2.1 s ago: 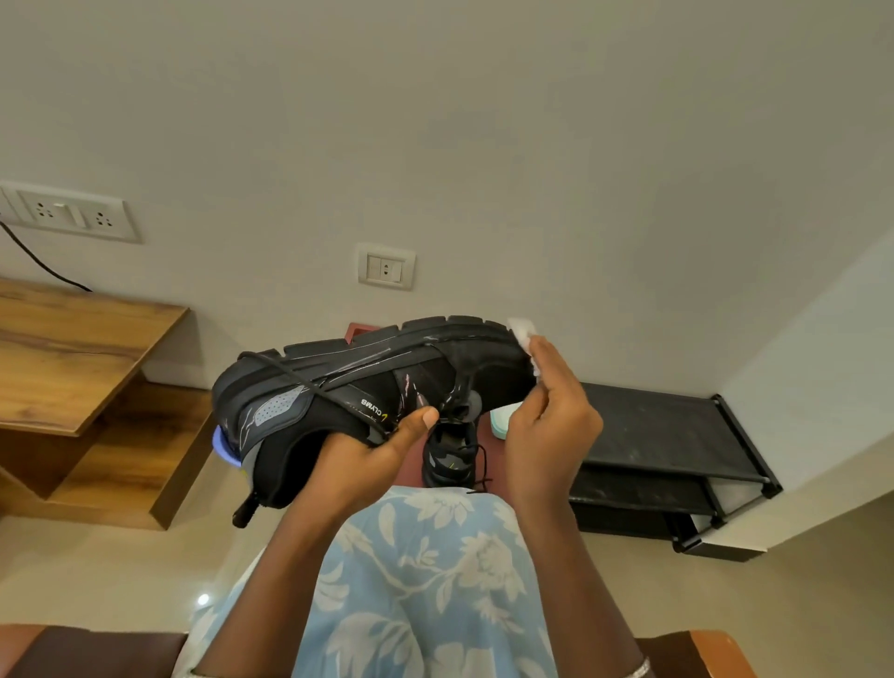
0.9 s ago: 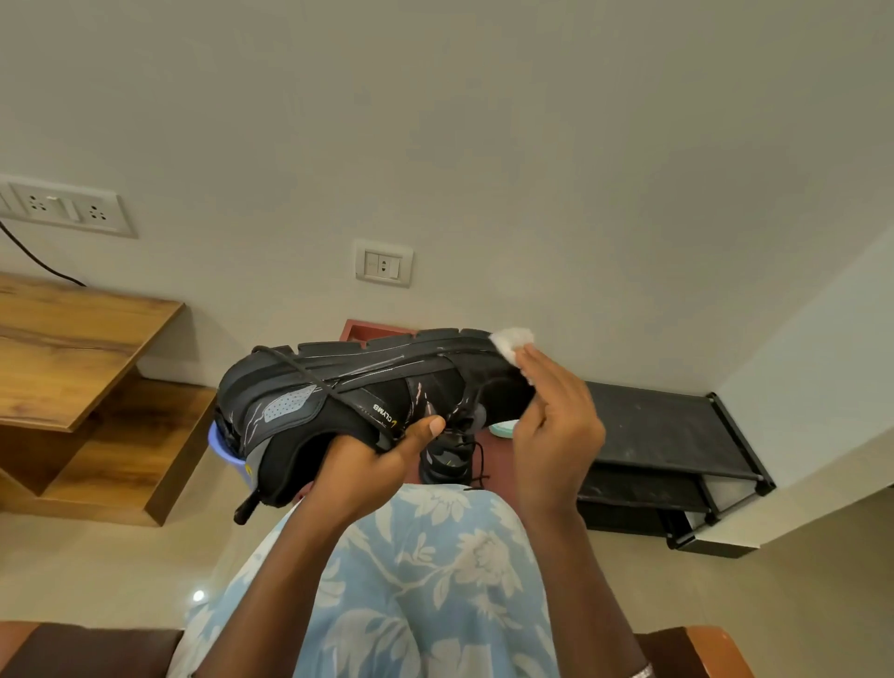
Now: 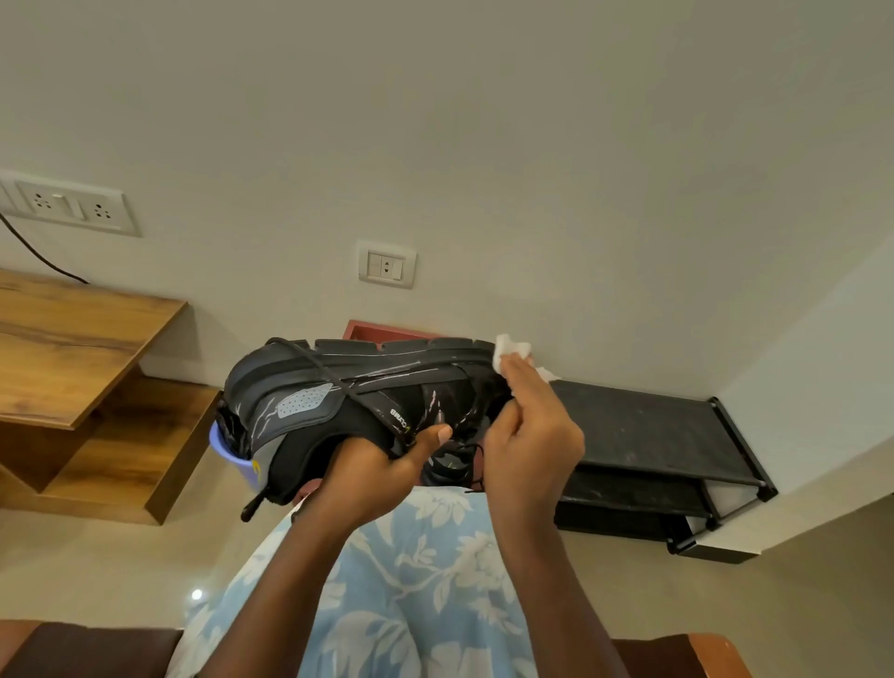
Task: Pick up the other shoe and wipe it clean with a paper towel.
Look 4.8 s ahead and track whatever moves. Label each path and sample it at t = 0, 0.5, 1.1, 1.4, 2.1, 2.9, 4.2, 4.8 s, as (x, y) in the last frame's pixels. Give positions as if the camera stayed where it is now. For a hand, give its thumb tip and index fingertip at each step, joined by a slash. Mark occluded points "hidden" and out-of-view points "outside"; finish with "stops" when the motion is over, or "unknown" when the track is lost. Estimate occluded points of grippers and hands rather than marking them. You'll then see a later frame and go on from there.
black and grey sneaker: (380, 398) (374, 396) (383, 399) (398, 402) (384, 404) stops
white paper towel: (514, 354) (526, 359) (513, 350) (427, 369) (411, 397) (440, 424) (448, 391) (404, 392)
left hand: (444, 429)/(434, 407) (441, 426)/(429, 404) (462, 436)/(439, 448) (379, 363)/(452, 386) (365, 361)/(440, 388) (359, 347)/(409, 364) (374, 358)/(440, 374) (382, 362)/(439, 380)
right hand: (526, 393)/(514, 358) (541, 407)/(534, 365) (540, 410)/(524, 355) (458, 424)/(432, 376) (437, 419)/(426, 397) (443, 428)/(435, 416) (450, 367)/(448, 362) (409, 372)/(401, 360)

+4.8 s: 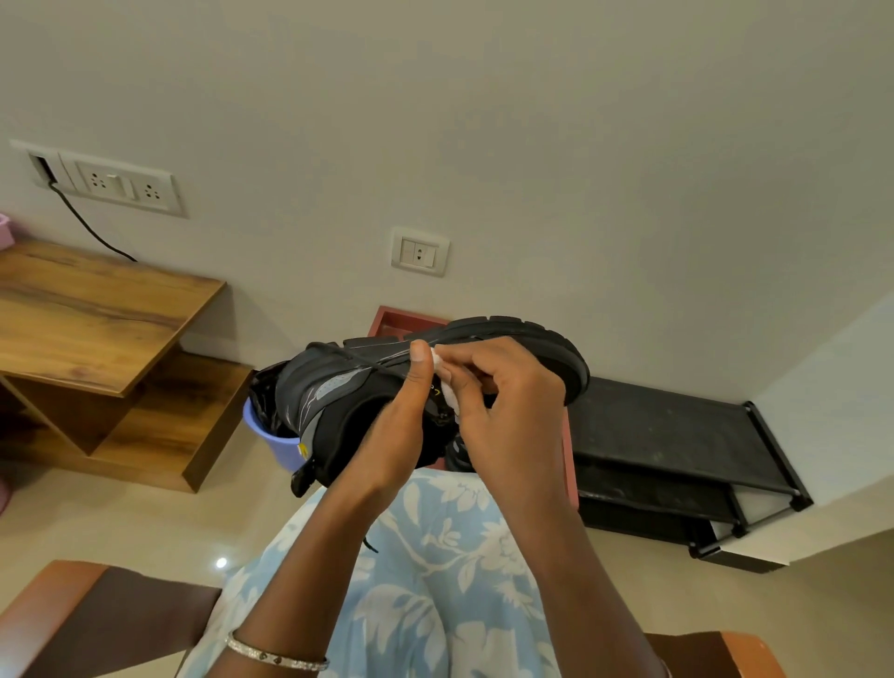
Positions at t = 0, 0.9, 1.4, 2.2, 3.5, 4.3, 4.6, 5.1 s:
black and grey sneaker: (426, 384) (416, 377) (414, 382) (418, 380) (409, 388) (401, 388) stops
white paper towel: (446, 376) (482, 407) (496, 356) (506, 358) (417, 386) (440, 390) (491, 339) (490, 340)
left hand: (426, 345)/(479, 367) (411, 336)/(448, 352) (445, 354)/(477, 376) (375, 336)/(458, 346) (438, 369)/(490, 415) (456, 389)/(485, 400) (463, 403)/(461, 418) (458, 408)/(446, 438)
right hand: (451, 357)/(444, 345) (488, 383)/(484, 371) (509, 357)/(493, 349) (520, 355)/(503, 345) (443, 379)/(414, 371) (466, 374)/(439, 369) (512, 334)/(482, 328) (513, 345)/(480, 333)

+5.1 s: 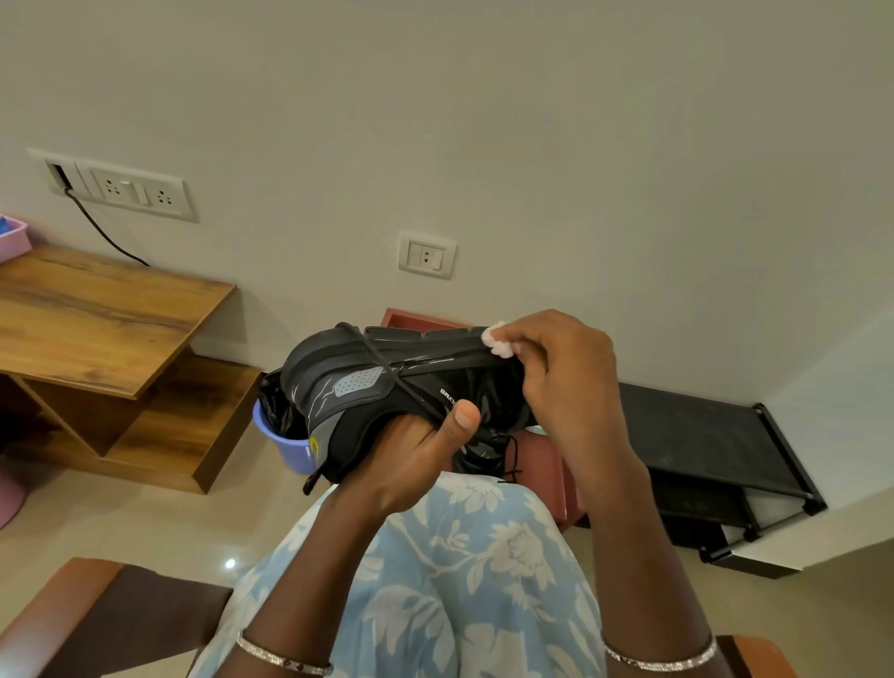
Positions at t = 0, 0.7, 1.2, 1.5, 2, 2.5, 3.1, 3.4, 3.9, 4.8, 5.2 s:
black and grey sneaker: (411, 383) (420, 383) (414, 383) (414, 389) (417, 384) (413, 384) (423, 388) (428, 394) (421, 388) (436, 397) (443, 382)
white paper towel: (499, 340) (519, 349) (499, 354) (421, 367) (436, 357) (508, 345) (515, 354) (441, 358) (501, 354) (432, 361) (595, 357)
left hand: (469, 407)/(455, 437) (479, 406)/(464, 438) (467, 402)/(483, 397) (477, 399)/(491, 396) (473, 398)/(494, 398) (463, 393)/(473, 430) (469, 389)/(437, 418) (469, 392)/(494, 387) (462, 389)/(484, 409) (476, 385)/(500, 405) (464, 371)/(489, 366)
right hand: (522, 345)/(489, 333) (542, 357)/(509, 347) (518, 364)/(486, 358) (441, 378)/(408, 370) (454, 370)/(427, 356) (525, 357)/(502, 331) (534, 359)/(512, 342) (464, 367)/(436, 354) (521, 366)/(497, 352) (471, 378)/(443, 367) (609, 377)/(596, 357)

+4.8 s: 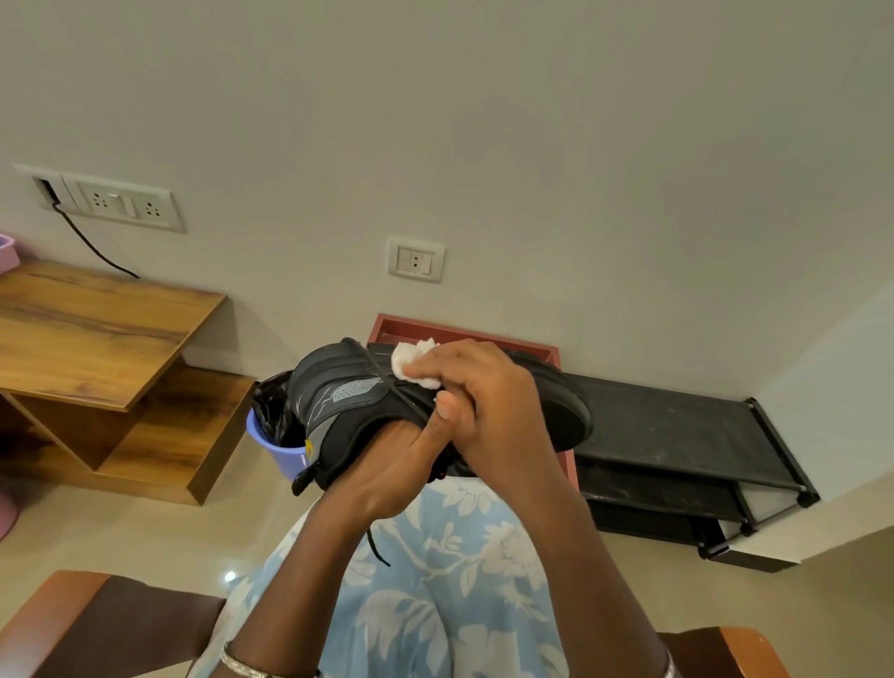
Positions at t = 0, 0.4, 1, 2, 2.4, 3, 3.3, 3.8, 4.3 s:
black and grey sneaker: (416, 397) (424, 382) (456, 338) (446, 291) (455, 301) (433, 298) (416, 307) (404, 321) (399, 336)
white paper towel: (415, 362) (578, 355) (540, 339) (503, 346) (479, 290) (437, 315) (444, 374) (472, 384) (435, 330)
left hand: (452, 383)/(481, 403) (442, 370)/(470, 365) (462, 339)/(470, 349) (465, 291)/(493, 315) (431, 286)/(495, 298) (412, 294)/(486, 314) (406, 298)/(471, 336) (438, 323)/(471, 339) (416, 310)/(457, 330)
right hand: (454, 378)/(426, 368) (592, 374)/(579, 354) (536, 341)/(548, 330) (508, 360)/(507, 340) (488, 298)/(482, 272) (453, 319)/(433, 298) (465, 378)/(452, 350) (480, 389)/(471, 369) (430, 315)/(423, 302)

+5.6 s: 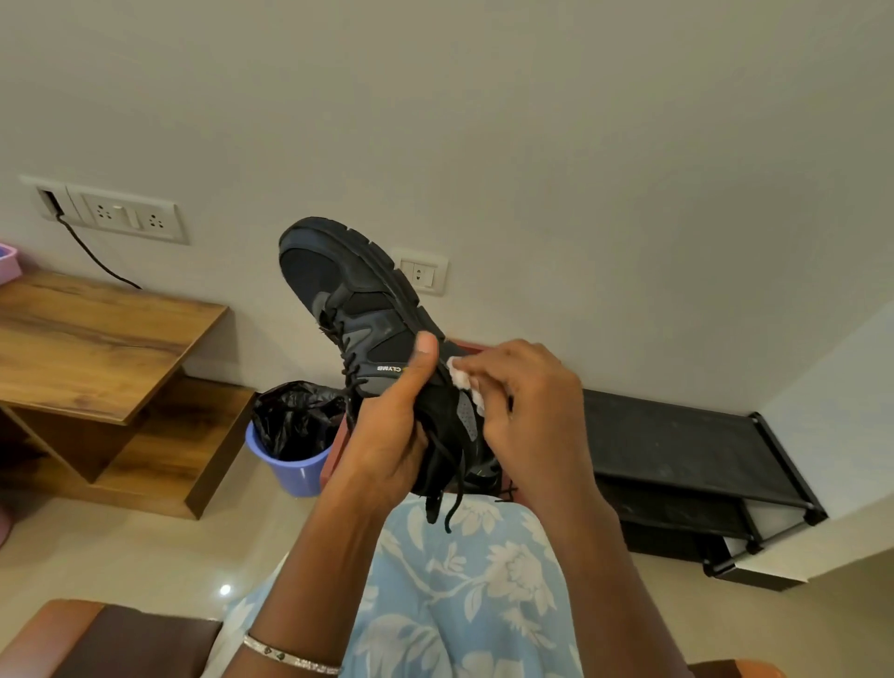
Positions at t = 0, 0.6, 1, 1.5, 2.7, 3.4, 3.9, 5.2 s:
black and grey sneaker: (390, 347) (379, 343) (378, 354) (348, 367) (343, 370) (349, 379) (369, 372) (367, 362)
white paper towel: (464, 377) (493, 398) (467, 380) (471, 376) (469, 412) (448, 392) (398, 394) (469, 348)
left hand: (441, 348)/(467, 355) (444, 364)/(447, 356) (435, 361)/(438, 358) (402, 340)/(448, 346) (398, 352)/(430, 339) (369, 344)/(420, 335) (382, 342)/(442, 372) (407, 327)/(457, 348)
right hand: (478, 369)/(459, 356) (510, 388)/(488, 384) (500, 388)/(476, 380) (493, 382)/(471, 360) (484, 408)/(473, 389) (470, 416)/(458, 381) (426, 426)/(405, 391) (503, 362)/(476, 338)

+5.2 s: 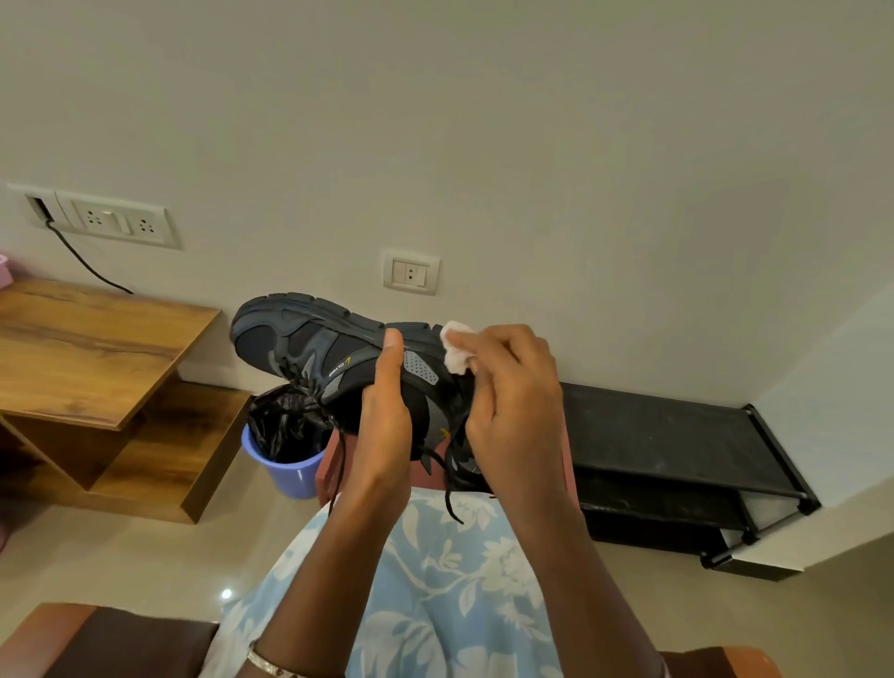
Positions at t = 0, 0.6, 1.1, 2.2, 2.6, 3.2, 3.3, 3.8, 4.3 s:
black and grey sneaker: (356, 363) (357, 380) (338, 369) (380, 380) (360, 381) (373, 386) (370, 387) (378, 380) (353, 391)
white paper towel: (457, 347) (462, 388) (422, 343) (456, 378) (425, 328) (460, 346) (452, 339) (473, 380) (431, 342)
left hand: (394, 327)/(446, 348) (362, 336)/(416, 349) (396, 337)/(421, 344) (394, 343)/(421, 350) (416, 341)/(444, 339) (424, 352)/(449, 345) (432, 353)/(457, 344) (425, 390)/(432, 363) (437, 440)/(445, 367)
right hand: (491, 360)/(464, 337) (467, 418)/(472, 383) (441, 371)/(432, 337) (455, 435)/(460, 384) (447, 372)/(431, 331) (482, 395)/(471, 352) (480, 372)/(465, 335) (481, 423)/(483, 386) (453, 361)/(430, 327)

